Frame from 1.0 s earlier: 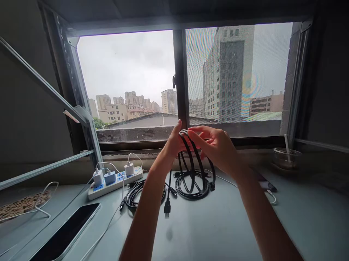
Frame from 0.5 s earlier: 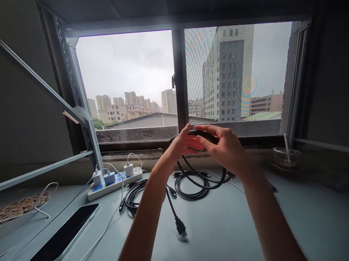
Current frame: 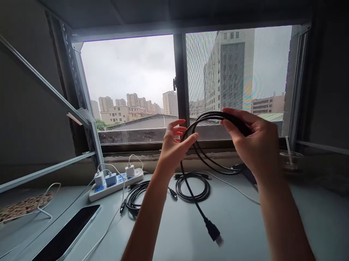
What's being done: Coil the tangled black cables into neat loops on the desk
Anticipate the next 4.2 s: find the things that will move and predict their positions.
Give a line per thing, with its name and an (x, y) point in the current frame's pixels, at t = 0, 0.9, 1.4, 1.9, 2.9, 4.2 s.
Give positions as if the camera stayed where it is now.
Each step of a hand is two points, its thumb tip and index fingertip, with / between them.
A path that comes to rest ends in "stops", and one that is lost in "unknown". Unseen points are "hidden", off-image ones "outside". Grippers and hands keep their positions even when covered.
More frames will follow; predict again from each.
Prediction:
black HDMI cable: (215, 144) (204, 157) (211, 141) (201, 136) (197, 143) (197, 147)
left hand: (198, 133)/(186, 122) (189, 134)/(187, 147) (204, 150)/(203, 171) (209, 142)/(210, 148) (187, 133)/(180, 149) (189, 127)/(185, 142)
right hand: (224, 122)/(223, 110) (199, 138)/(198, 129) (214, 126)/(209, 118) (205, 134)/(205, 128) (201, 131)/(208, 118) (206, 128)/(209, 122)

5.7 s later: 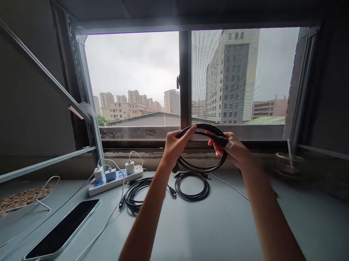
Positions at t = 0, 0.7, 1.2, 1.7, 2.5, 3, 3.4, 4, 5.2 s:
black HDMI cable: (202, 149) (208, 151) (197, 159) (193, 182) (194, 184) stops
left hand: (196, 127)/(183, 143) (190, 125)/(186, 143) (191, 145)/(186, 153) unknown
right hand: (210, 135)/(207, 142) (209, 130)/(209, 122) (204, 141)/(205, 140) (199, 167)/(200, 166) (199, 175)/(199, 173) (203, 175)/(202, 172) (203, 175)/(203, 172) (209, 169)/(210, 170) (209, 169)/(210, 171)

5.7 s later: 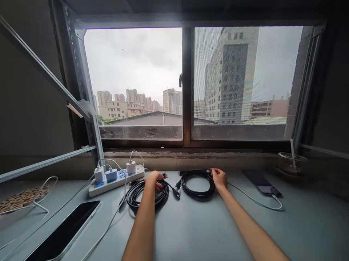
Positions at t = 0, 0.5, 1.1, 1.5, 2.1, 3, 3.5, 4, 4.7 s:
black HDMI cable: (148, 194) (148, 193) (148, 183) (160, 158) (171, 145) (205, 138) (221, 146) (212, 148) (215, 151)
left hand: (165, 179)/(163, 185) (165, 170)/(162, 170) (160, 160)/(156, 161) (159, 143)/(155, 135) (163, 119)/(158, 122) (212, 142)/(216, 144) (215, 141)/(205, 142) (199, 126)/(193, 143) (205, 128)/(202, 142)
right hand: (212, 168)/(212, 170) (211, 168)/(212, 170) (211, 168)/(212, 170) (211, 168)/(211, 170) (212, 166)/(213, 169) (210, 130)/(199, 138) (214, 128)/(209, 134) unknown

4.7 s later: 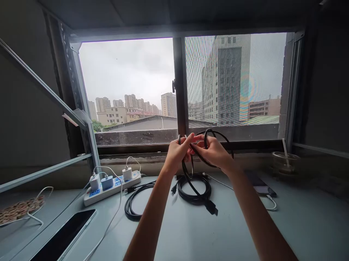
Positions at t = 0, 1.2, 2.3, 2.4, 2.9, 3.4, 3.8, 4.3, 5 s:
black HDMI cable: (203, 156) (184, 140) (180, 134) (180, 134) (180, 132) (181, 133) (186, 131) (195, 137) (215, 150)
left hand: (195, 133)/(193, 148) (137, 122)/(151, 133) (90, 136)/(114, 146) (91, 136)/(114, 146) (98, 136)/(117, 144) (99, 135)/(118, 147) (120, 125)/(138, 141) (155, 120)/(169, 141) (170, 137)/(187, 169)
right hand: (189, 145)/(188, 142) (218, 125)/(213, 132) (257, 126)/(250, 125) (257, 127)/(248, 126) (275, 125)/(259, 117) (276, 124)/(258, 125) (221, 129)/(214, 123) (231, 123)/(226, 120) (248, 115)/(249, 107)

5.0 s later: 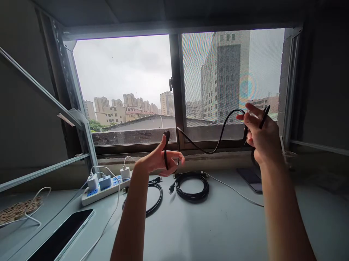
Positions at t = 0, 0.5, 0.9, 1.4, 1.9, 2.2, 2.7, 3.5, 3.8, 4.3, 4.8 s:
black HDMI cable: (210, 149) (223, 134) (246, 152) (251, 142) (226, 159) (197, 158) (198, 153) (208, 161) (205, 160) (207, 155) (210, 142)
left hand: (165, 136)/(182, 168) (174, 186)/(191, 166) (176, 151)/(198, 148) (197, 150)/(206, 178) (188, 138)/(198, 144) (181, 135)/(193, 147) (177, 133)/(191, 153) (190, 126)/(215, 142) (192, 128)/(212, 146) (193, 135)/(196, 122) (194, 133)/(194, 129)
right hand: (243, 113)/(245, 105) (257, 108)/(260, 96) (256, 112)/(262, 96) (272, 111)/(286, 82) (234, 119)/(223, 117) (213, 139)/(217, 147) (211, 128)/(216, 136) (198, 155)/(197, 150) (198, 147)/(193, 146) (209, 132)/(208, 124) (215, 132)/(215, 114)

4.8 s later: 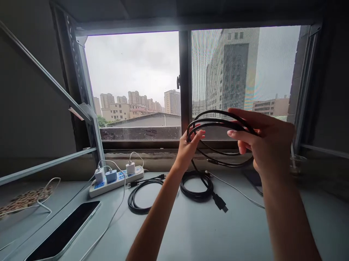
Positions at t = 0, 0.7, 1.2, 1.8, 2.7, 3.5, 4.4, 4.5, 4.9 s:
black HDMI cable: (221, 140) (207, 139) (208, 135) (219, 150) (211, 142) (205, 139) (208, 147) (208, 148) (207, 141)
left hand: (203, 130)/(203, 127) (190, 129)/(182, 144) (189, 128)/(180, 146) (199, 133)/(192, 146) (217, 144)/(219, 156) (194, 129)/(193, 138) (193, 124)/(196, 141) (196, 124)/(195, 142) (188, 123)/(183, 144)
right hand: (228, 130)/(229, 111) (217, 124)/(217, 121) (223, 122)/(226, 111) (224, 123)/(216, 117) (208, 129)/(206, 120) (212, 126)/(212, 116) (210, 127)/(209, 124) (210, 127)/(208, 124) (215, 123)/(215, 119)

